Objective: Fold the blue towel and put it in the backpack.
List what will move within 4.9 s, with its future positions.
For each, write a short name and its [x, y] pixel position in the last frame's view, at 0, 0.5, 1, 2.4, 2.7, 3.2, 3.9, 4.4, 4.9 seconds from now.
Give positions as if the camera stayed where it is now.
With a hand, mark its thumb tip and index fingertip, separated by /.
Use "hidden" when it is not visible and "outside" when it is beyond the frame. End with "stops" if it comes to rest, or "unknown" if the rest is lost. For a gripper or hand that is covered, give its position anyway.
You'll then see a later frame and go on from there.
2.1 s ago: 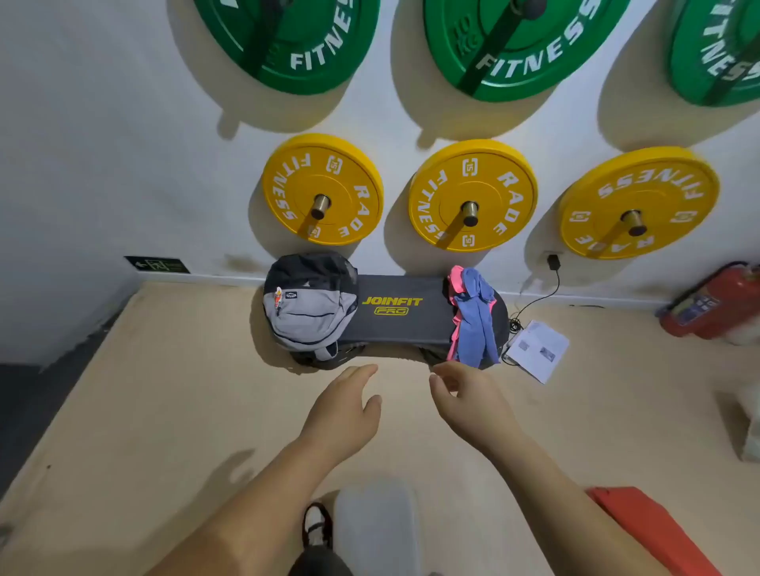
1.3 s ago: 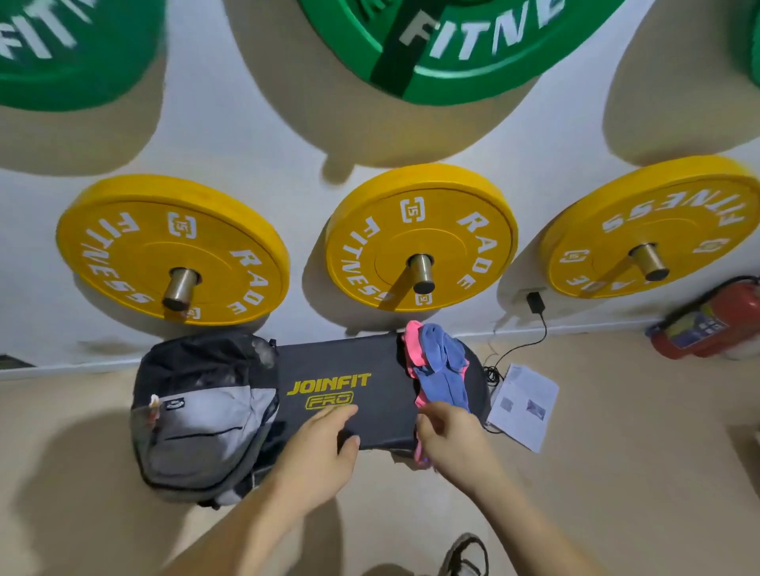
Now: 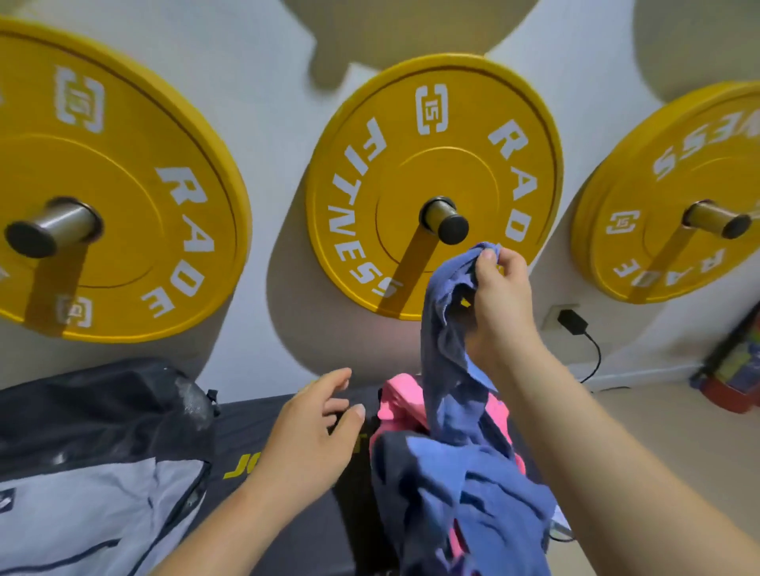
blue towel: [457, 505] [457, 505] outside [319, 509] [337, 553] [322, 512] [347, 553] [322, 512] [346, 563]
blue towel: [454, 350] [437, 498] [420, 439] [388, 499] stops
left hand: [356, 405]/[351, 367] [364, 506]/[356, 463] outside [274, 482]/[258, 464] [256, 526]/[273, 519] [191, 475]/[149, 513] [278, 489]/[286, 489] [212, 458]/[210, 466] [291, 491]/[300, 489]
right hand: [488, 250]/[482, 250] [399, 442]/[409, 408] [454, 452]/[441, 428] [335, 474]/[351, 486] [300, 483]/[311, 493] [361, 427]/[380, 452] [309, 490]/[313, 516] [328, 471]/[347, 503] [314, 504]/[312, 518]

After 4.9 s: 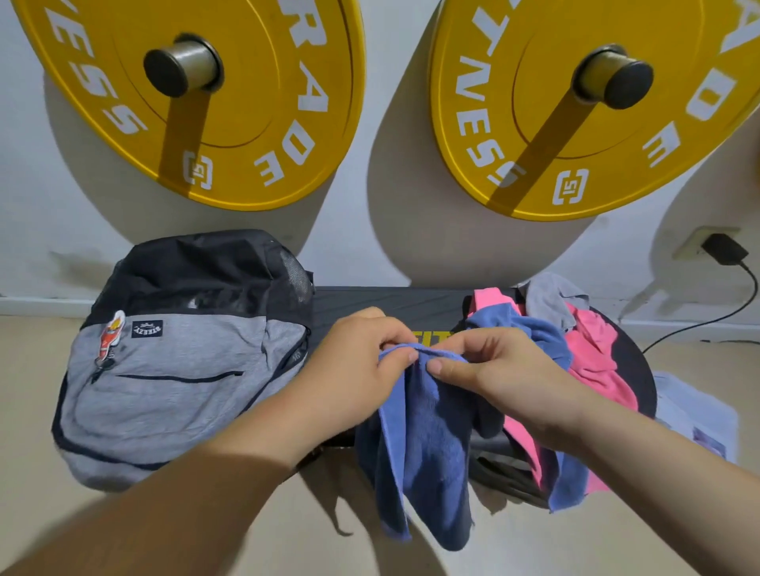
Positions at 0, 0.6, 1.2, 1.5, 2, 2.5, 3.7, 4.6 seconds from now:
blue towel: [422, 439] [410, 399] [410, 415] [407, 429] [414, 424] [418, 426] [404, 369] [412, 341]
left hand: [410, 349]/[419, 348] [401, 334]/[395, 311] [421, 325]/[428, 323] [416, 335]/[436, 327] [421, 340]/[444, 336] [430, 362]/[446, 346] [285, 275]/[300, 270] [286, 261]/[301, 255]
right hand: [434, 363]/[431, 374] [445, 321]/[446, 333] [435, 335]/[416, 327] [430, 347]/[410, 313] [434, 334]/[426, 327] [433, 341]/[432, 333] [504, 340]/[537, 339] [593, 275]/[574, 264]

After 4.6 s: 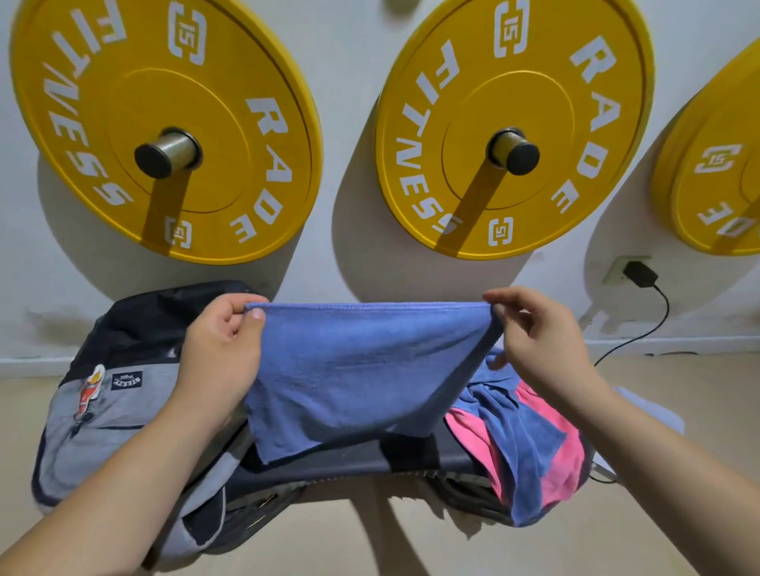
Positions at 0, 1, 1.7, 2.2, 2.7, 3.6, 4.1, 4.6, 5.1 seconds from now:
blue towel: [362, 371] [346, 311] [351, 410] [352, 401] [358, 400] [378, 393] [372, 385] [367, 383] [363, 389]
pink towel: [552, 445] [552, 445] [552, 445] [552, 445] [471, 380] [498, 385] stops
left hand: [256, 311]/[268, 305] [241, 307]/[250, 305] [256, 403]/[264, 407] [282, 371]/[289, 361] [375, 418]/[336, 385] [320, 350]/[330, 336] [373, 448]/[362, 432] [345, 431]/[350, 426] [330, 447]/[337, 450]
right hand: [501, 307]/[486, 299] [447, 290]/[441, 294] [430, 387]/[431, 397] [413, 355]/[413, 352] [442, 365]/[442, 361] [421, 385]/[423, 375] [408, 421]/[412, 419] [391, 449]/[396, 427] [392, 435]/[394, 434]

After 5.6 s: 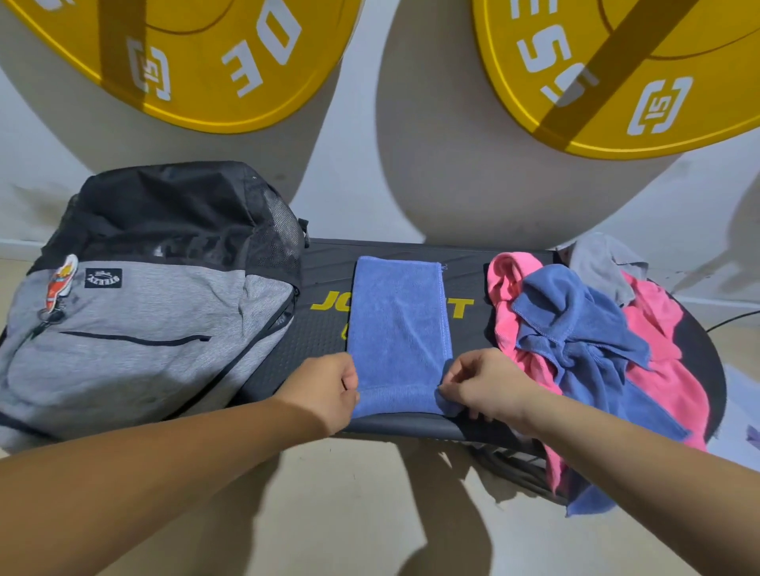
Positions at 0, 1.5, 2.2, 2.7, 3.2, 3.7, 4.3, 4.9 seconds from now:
blue towel: [400, 337] [392, 330] [387, 329] [385, 322] [385, 328] [379, 321] [376, 338] [382, 351]
left hand: [351, 388]/[350, 387] [374, 381]/[383, 367] [359, 356]/[352, 350] [364, 362]/[370, 341] [356, 331]/[340, 333] [359, 354]/[364, 324] [348, 330]/[351, 328] [347, 354]/[360, 344]
right hand: [445, 398]/[449, 397] [434, 395]/[446, 378] [421, 343]/[438, 351] [424, 368]/[426, 339] [418, 326]/[437, 345] [399, 347]/[413, 336] [393, 323]/[416, 332] [401, 359]/[403, 336]

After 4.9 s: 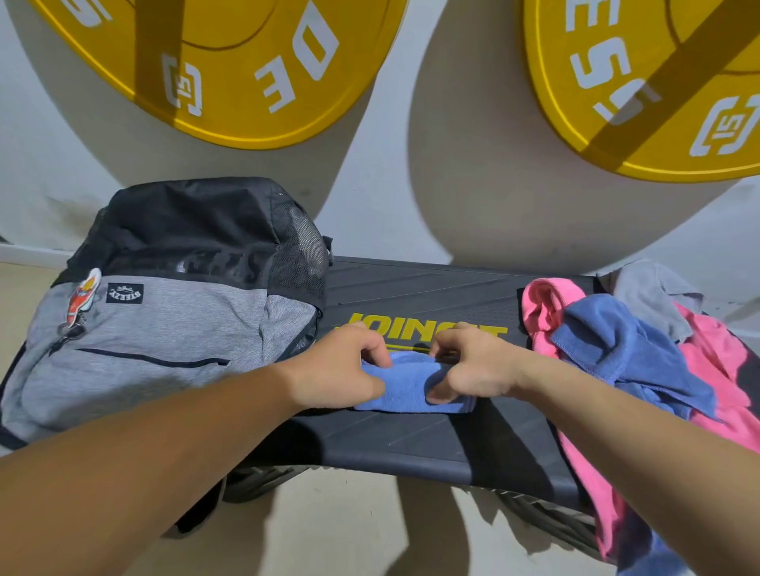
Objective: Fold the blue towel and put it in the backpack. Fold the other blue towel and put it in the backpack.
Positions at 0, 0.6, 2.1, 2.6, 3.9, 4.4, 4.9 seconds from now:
blue towel: [410, 384] [349, 386] [135, 358] [147, 399] [262, 360] stops
blue towel: [627, 359] [627, 359] [627, 359] [627, 359] [627, 359] [627, 359] [670, 446]
gray and black backpack: [170, 311] [170, 311] [165, 374] [195, 370] [204, 355] [182, 330] [182, 330]
left hand: [372, 385]/[386, 375] [344, 397]/[317, 378] [118, 359]/[108, 359] [138, 403]/[126, 400] [253, 360]/[248, 337] [269, 337]/[289, 349] [522, 373]/[537, 370]
right hand: [431, 394]/[433, 368] [376, 352]/[368, 350] [221, 302]/[215, 297] [243, 393]/[253, 364] [279, 329]/[274, 313] [338, 355]/[353, 369] [616, 378]/[642, 365]

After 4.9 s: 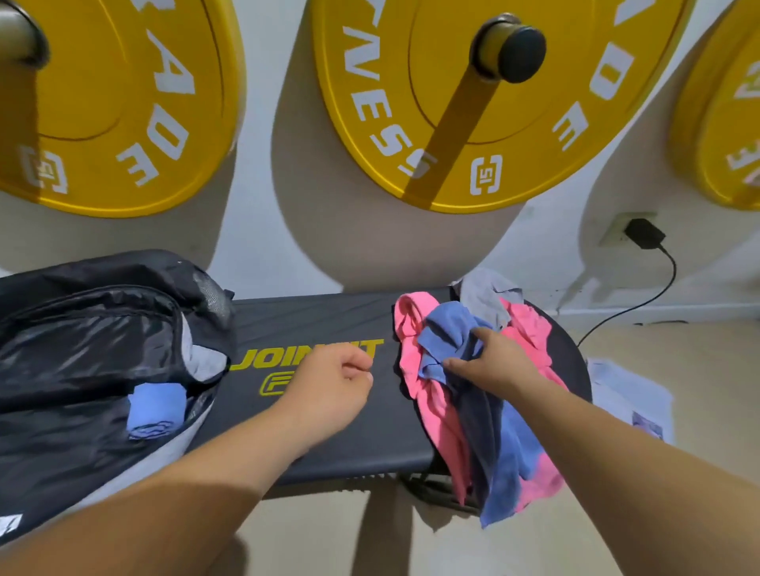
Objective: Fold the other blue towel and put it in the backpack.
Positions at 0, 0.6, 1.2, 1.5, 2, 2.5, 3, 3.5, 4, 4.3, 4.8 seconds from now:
blue towel: [481, 404] [455, 349] [379, 428] [348, 439] [368, 449] [364, 426] [291, 411] [329, 425] [287, 405] [316, 414] [292, 410]
left hand: [365, 371]/[374, 366] [371, 317]/[367, 291] [241, 278]/[260, 295] [239, 303]/[252, 312] [228, 341]/[259, 333] [265, 361]/[275, 370] [165, 276]/[151, 294] [263, 358]/[281, 303] [224, 316]/[236, 324] [221, 318]/[202, 366] [247, 317]/[274, 327]
right hand: [451, 363]/[471, 349] [441, 217]/[451, 225] [266, 336]/[303, 277] [293, 308]/[303, 338] [285, 377]/[325, 394] [286, 363]/[307, 379] [360, 387]/[363, 392] [281, 336]/[291, 366] [348, 379]/[363, 387] [301, 343]/[332, 350] [304, 374]/[272, 326]

